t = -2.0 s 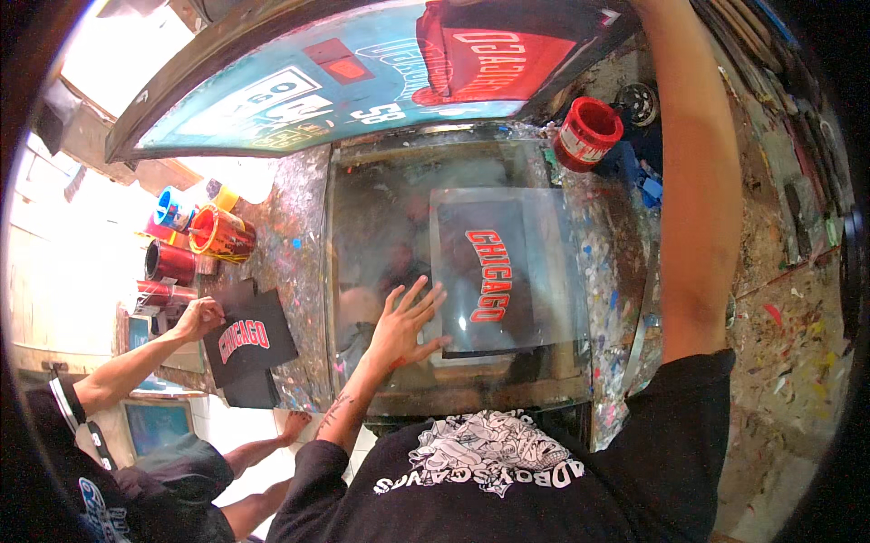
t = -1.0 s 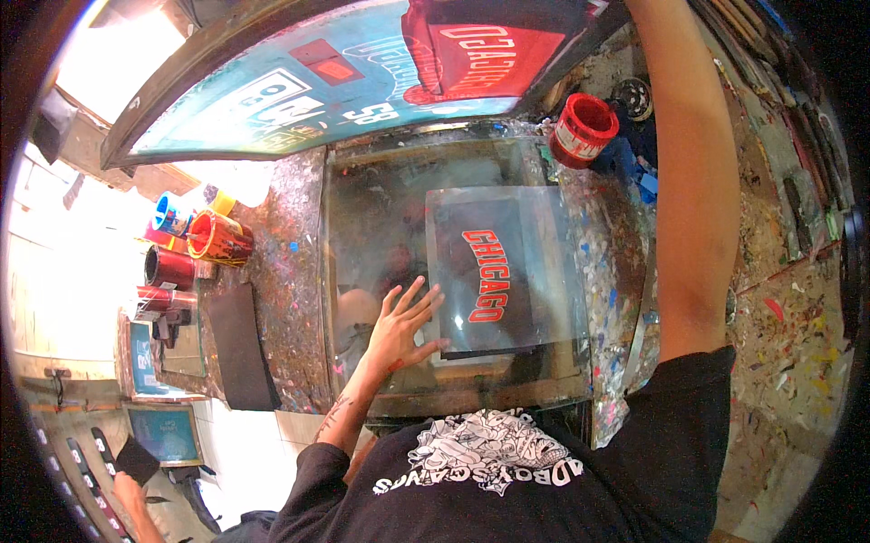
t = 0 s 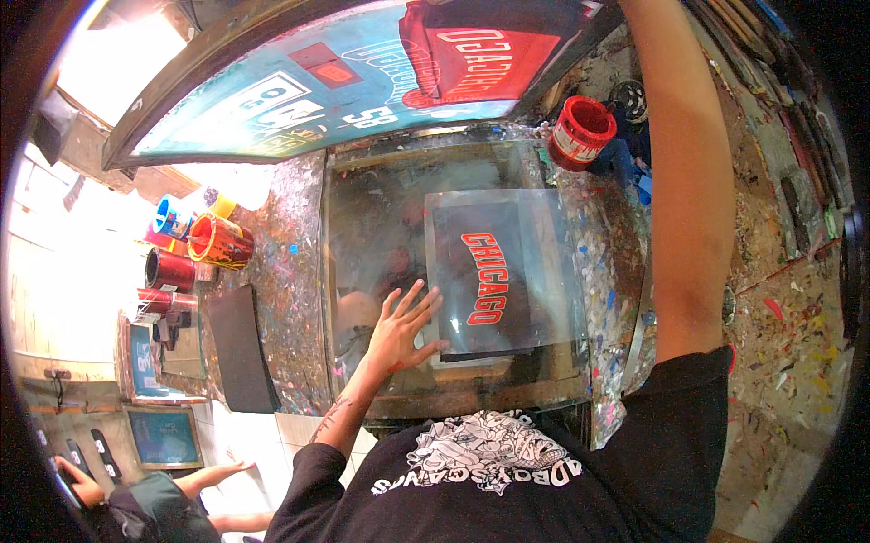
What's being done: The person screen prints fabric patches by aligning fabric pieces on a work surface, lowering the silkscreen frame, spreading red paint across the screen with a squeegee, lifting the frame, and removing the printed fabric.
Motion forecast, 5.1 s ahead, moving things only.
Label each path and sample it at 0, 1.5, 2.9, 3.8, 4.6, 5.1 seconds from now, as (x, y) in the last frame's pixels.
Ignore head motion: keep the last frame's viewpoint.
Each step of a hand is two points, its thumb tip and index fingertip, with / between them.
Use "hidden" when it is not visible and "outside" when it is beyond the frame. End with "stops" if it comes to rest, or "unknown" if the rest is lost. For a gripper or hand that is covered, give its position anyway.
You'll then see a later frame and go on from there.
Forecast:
wooden silkscreen frame with blue mesh: (359, 73) (404, 263) (402, 262) (405, 262) (349, 216) (315, 119)
small squeegee: hidden (491, 324) (519, 278) (492, 323) (509, 163) hidden
clear plastic sheet with red CHICAGO lettering: (499, 273) (585, 254) stops
black CHICAGO fabric patch: (481, 280) hidden hidden hidden (482, 300) (381, 269)
left hand: (443, 345)/(440, 299) (421, 379)/(402, 362) (428, 380)/(414, 362) (426, 380)/(412, 360) (408, 292)/(388, 280) (331, 259)/(327, 256)
right hand: outside (484, 332)/(490, 316) (513, 278)/(524, 281) (491, 335)/(485, 325) (498, 240)/(505, 142) (459, 82)/outside

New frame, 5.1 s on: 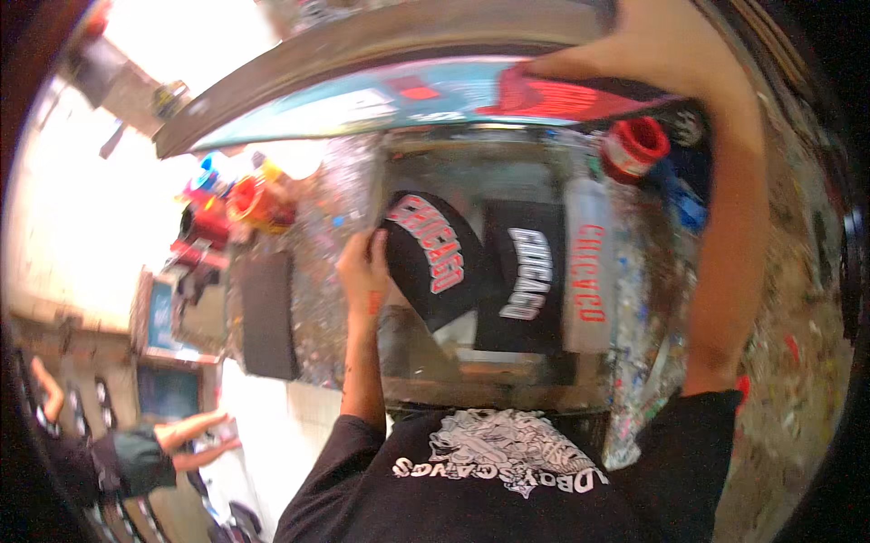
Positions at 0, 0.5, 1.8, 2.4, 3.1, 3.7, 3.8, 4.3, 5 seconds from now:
wooden silkscreen frame with blue mesh: (408, 90) (402, 95) (458, 56) (454, 55) (457, 57) (458, 56) (460, 57) (460, 56) (467, 58)
clear plastic sheet with red CHICAGO lettering: (587, 269) (587, 269) hidden (546, 272) (547, 273) (547, 274) (547, 274) (547, 274) (568, 264)
black CHICAGO fabric patch: (432, 252) (283, 310) (283, 310) (283, 310) hidden hidden hidden hidden hidden
left hand: (382, 235)/(377, 232) (373, 307)/(358, 311) unknown
right hand: (555, 81)/outside (538, 29)/outside (543, 8)/outside (547, 9)/outside (550, 13)/(569, 3) (556, 13)/(575, 6) (557, 14)/(576, 7) (557, 15)/(577, 8) (566, 15)/(582, 15)

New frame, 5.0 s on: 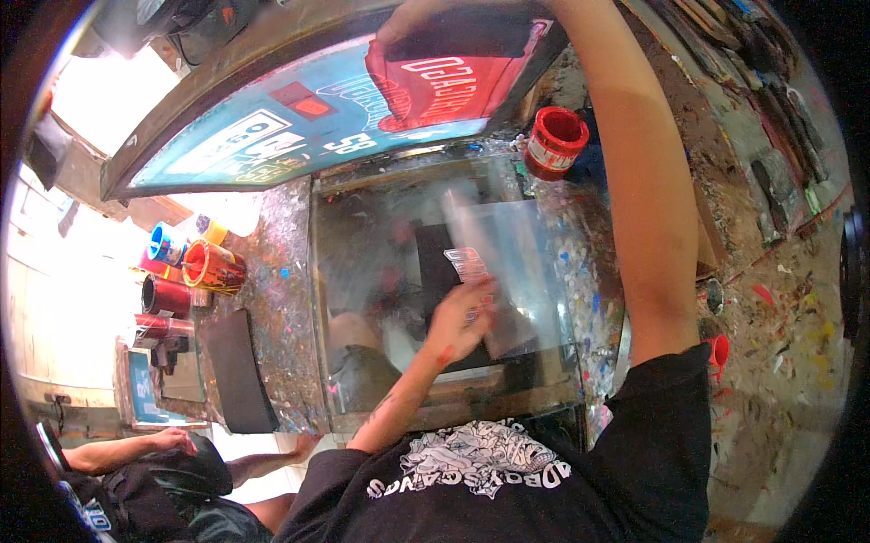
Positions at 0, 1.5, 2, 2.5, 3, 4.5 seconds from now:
wooden silkscreen frame with blue mesh: (340, 109) (395, 278) (395, 276) (381, 280) (323, 185) (326, 118)
small squeegee: hidden (470, 254) (493, 348) (498, 336) (461, 82) hidden
clear plastic sheet with red CHICAGO lettering: (500, 271) (553, 282) (553, 282) (553, 282) (553, 282) (463, 283)
black CHICAGO fabric patch: (455, 288) hidden hidden hidden (460, 293) (231, 369)
left hand: (490, 316)/(497, 293) (416, 393)/(396, 379) (414, 388)/(396, 374) (397, 386)/(370, 368) (433, 255)/(422, 240) (429, 360)/(431, 321)
right hand: (415, 43)/(450, 32) (458, 262)/(460, 247) (485, 369)/(487, 356) (489, 375)/(484, 335) (466, 168)/(450, 68) (419, 40)/outside

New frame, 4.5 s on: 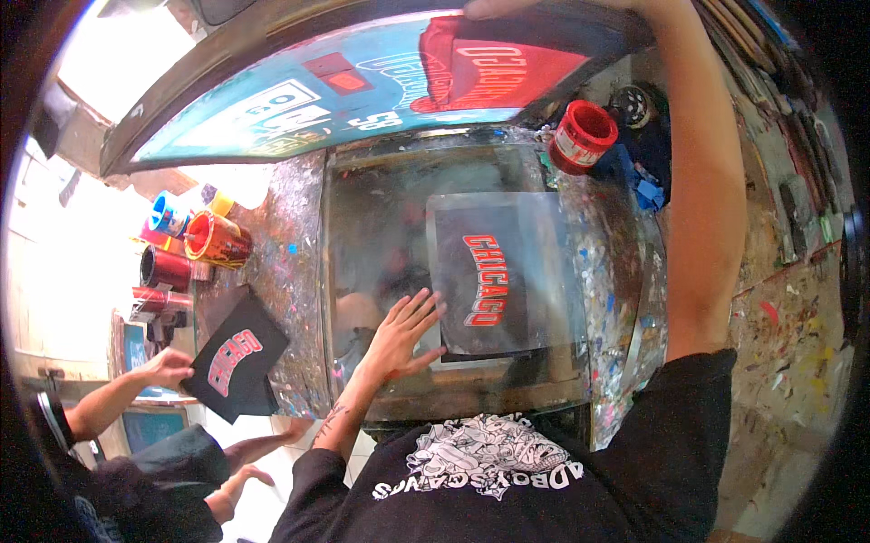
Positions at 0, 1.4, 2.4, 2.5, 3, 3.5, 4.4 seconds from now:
wooden silkscreen frame with blue mesh: (364, 81) (372, 78) (376, 82) (377, 81) (376, 80) (366, 93) (405, 259)
clear plastic sheet with red CHICAGO lettering: (500, 274) (506, 274) hidden hidden (503, 275) (540, 261) (615, 272)
left hand: (439, 347)/(444, 308) (452, 358)/(447, 308) unknown
right hand: (485, 9)/outside (485, 8)/outside (483, 11)/outside (483, 12)/outside (481, 10)/outside (492, 31)/outside (471, 289)/(476, 273)

